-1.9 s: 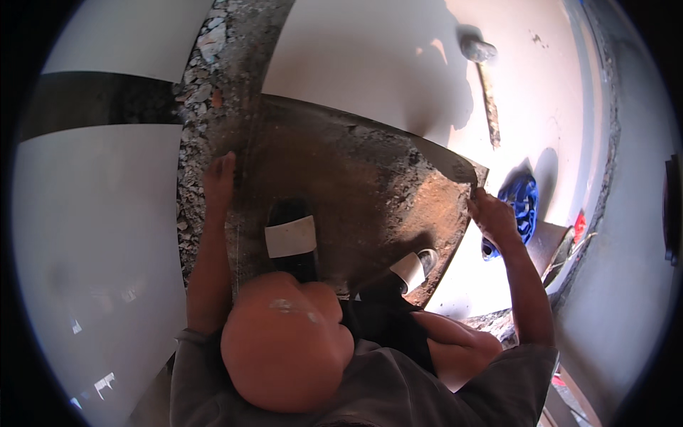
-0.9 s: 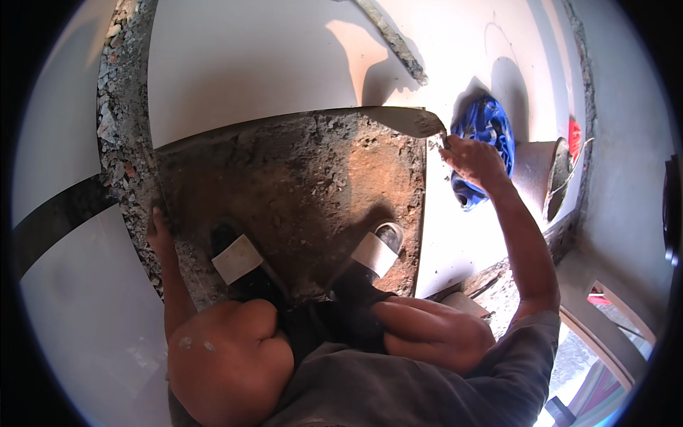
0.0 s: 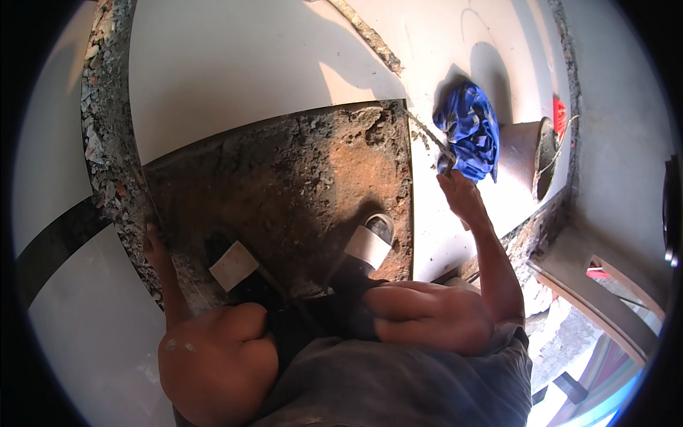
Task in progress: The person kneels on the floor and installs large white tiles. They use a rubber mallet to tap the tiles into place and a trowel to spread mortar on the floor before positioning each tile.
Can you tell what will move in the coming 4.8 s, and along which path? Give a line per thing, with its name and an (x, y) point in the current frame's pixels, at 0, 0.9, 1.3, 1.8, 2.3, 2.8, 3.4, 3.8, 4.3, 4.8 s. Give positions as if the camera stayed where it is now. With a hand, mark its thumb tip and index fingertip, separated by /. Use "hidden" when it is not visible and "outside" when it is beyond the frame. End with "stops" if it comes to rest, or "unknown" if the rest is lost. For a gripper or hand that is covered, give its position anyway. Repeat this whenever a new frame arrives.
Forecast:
steel trowel with wooden handle: (434, 140) (422, 155) (412, 176) (411, 165) (413, 175) (414, 156) (412, 146) (407, 246) (397, 263) (411, 255)
left hand: (158, 219)/(160, 218) (280, 355)/(272, 330) (274, 354)/(271, 332) (274, 362)/(276, 343) (272, 367)/(282, 353) (265, 364)/(275, 350) (285, 377)/(291, 342) (159, 217)/(157, 201) (100, 176)/(100, 175) (113, 187)/(113, 185)
right hand: (440, 179)/(447, 180) (400, 196)/(409, 193) (396, 211)/(402, 213) (392, 192)/(395, 199) (395, 204)/(398, 207) (390, 183)/(394, 189) (402, 173)/(407, 179) (396, 267)/(401, 273) (390, 283)/(390, 290) (400, 275)/(404, 280)

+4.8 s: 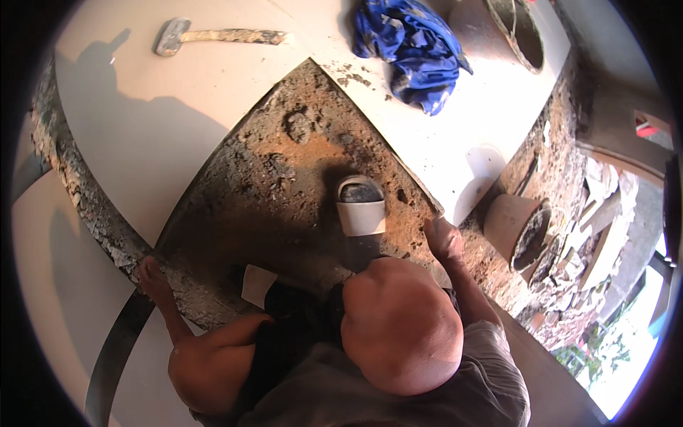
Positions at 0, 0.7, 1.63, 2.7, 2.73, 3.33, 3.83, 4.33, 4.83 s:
steel trowel with wooden handle: (427, 197) (347, 124) (243, 209) (64, 116) (64, 116) (115, 184) (91, 167) (185, 261) (129, 213)
left hand: (146, 274)/(147, 272) (180, 296)/(180, 295) (177, 277)/(175, 278) (121, 227)/(111, 229) (120, 227)/(111, 229) (116, 228)/(105, 230) (109, 228)/(99, 230) (122, 292)/(116, 286) (179, 326)/(174, 314)
right hand: (424, 224)/(432, 227) (369, 154)/(384, 149) (271, 208)/(269, 189) (77, 112)/(83, 93) (78, 113)/(82, 94) (133, 195)/(124, 173) (114, 170)/(112, 150) (211, 268)/(197, 247) (161, 228)/(155, 203)

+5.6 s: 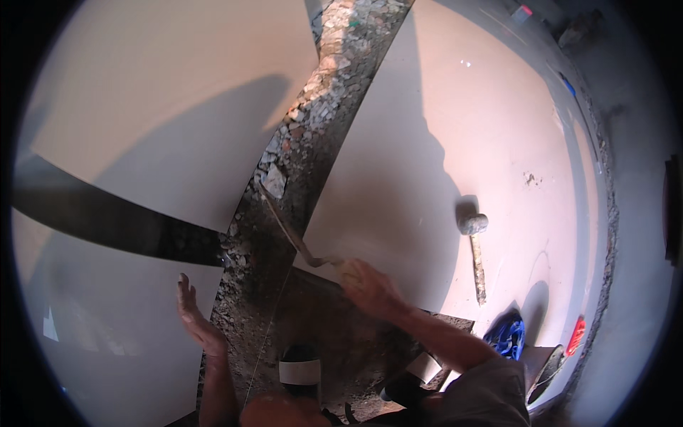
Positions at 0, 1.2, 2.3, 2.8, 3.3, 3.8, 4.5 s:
steel trowel with wooden handle: (297, 241) (469, 151) (409, 24) (378, 66) (397, 56) (384, 84) (370, 89)
left hand: (184, 314)/(178, 281) (420, 47)/(411, 65) (353, 7)/(357, 31) (348, 4)/(354, 30) (347, 1)/(352, 29) (348, 0)/(353, 32) (351, 3)/(354, 38)
right hand: (348, 291)/(356, 264) (490, 187)/(494, 181) (415, 35)/(423, 36) (396, 72)/(402, 65) (404, 69)/(414, 70) (388, 97)/(400, 95) (375, 102)/(388, 101)

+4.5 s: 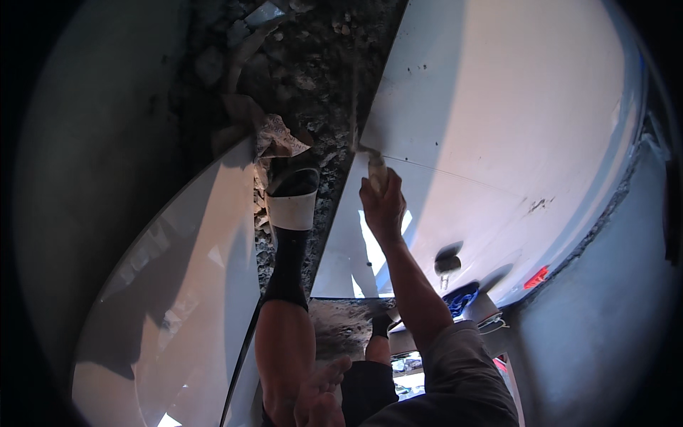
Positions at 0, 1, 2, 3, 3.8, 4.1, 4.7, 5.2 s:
steel trowel with wooden handle: (355, 128) (417, 313) hidden hidden hidden hidden hidden hidden
rubber mallet with wooden handle: (447, 270) (447, 270) (447, 270) (446, 268) (460, 264) (451, 248) (427, 227) (449, 244)
left hand: (316, 398)/(325, 367) (382, 337)/(372, 327) (336, 332)/(328, 330) (431, 147)/(411, 117) (398, 227)/(380, 203) unknown
right hand: (362, 184)/(384, 168) (406, 347)/(418, 342) (372, 351)/(373, 351) (440, 268)/(453, 264) (441, 269)/(442, 259) (433, 251)/(432, 243) (421, 234)/(422, 228) (436, 250)/(434, 251)

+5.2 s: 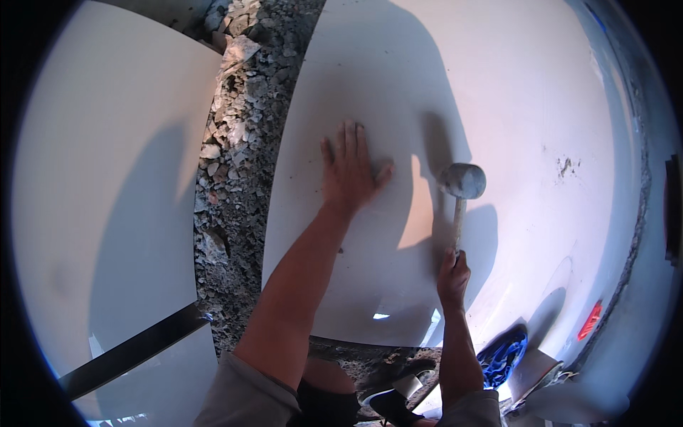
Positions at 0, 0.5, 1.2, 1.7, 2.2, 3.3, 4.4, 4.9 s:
rubber mallet with wooden handle: (460, 208) (438, 221) (431, 177) (423, 312) (412, 303) (460, 312) outside outside
left hand: (389, 165)/(357, 126) (390, 103)/(367, 68) (385, 274)/(384, 234) (380, 276)/(389, 230) (373, 273)/(385, 223) (334, 279)/(319, 226) outside outside
right hand: (449, 247)/(448, 254) (438, 258)/(442, 261) (436, 238)/(440, 242) (431, 353)/(435, 353) (424, 348)/(428, 347) (450, 344)/(450, 342) outside outside

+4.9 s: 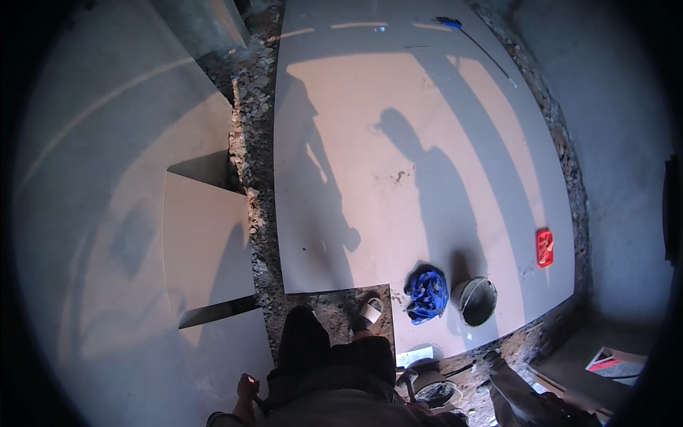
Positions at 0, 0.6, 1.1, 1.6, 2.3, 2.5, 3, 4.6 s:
rubber mallet with wooden handle: (409, 384) (383, 329) (301, 234) (302, 175) (284, 184) (286, 190) (292, 223) (287, 180)
left hand: (257, 383)/(250, 381) (199, 277)/(197, 277) (166, 200)/(170, 204) (174, 181)/(176, 189) (167, 173)/(168, 183) (164, 168)/(167, 176) (161, 161)/(165, 165) (166, 135)/(165, 143)
right hand: (413, 380)/(414, 385) (369, 337)/(376, 346) (296, 250)/(306, 263) (293, 184)/(302, 194) (275, 189)/(285, 201) (278, 200)/(286, 211) (285, 232)/(292, 243) (274, 187)/(282, 199)

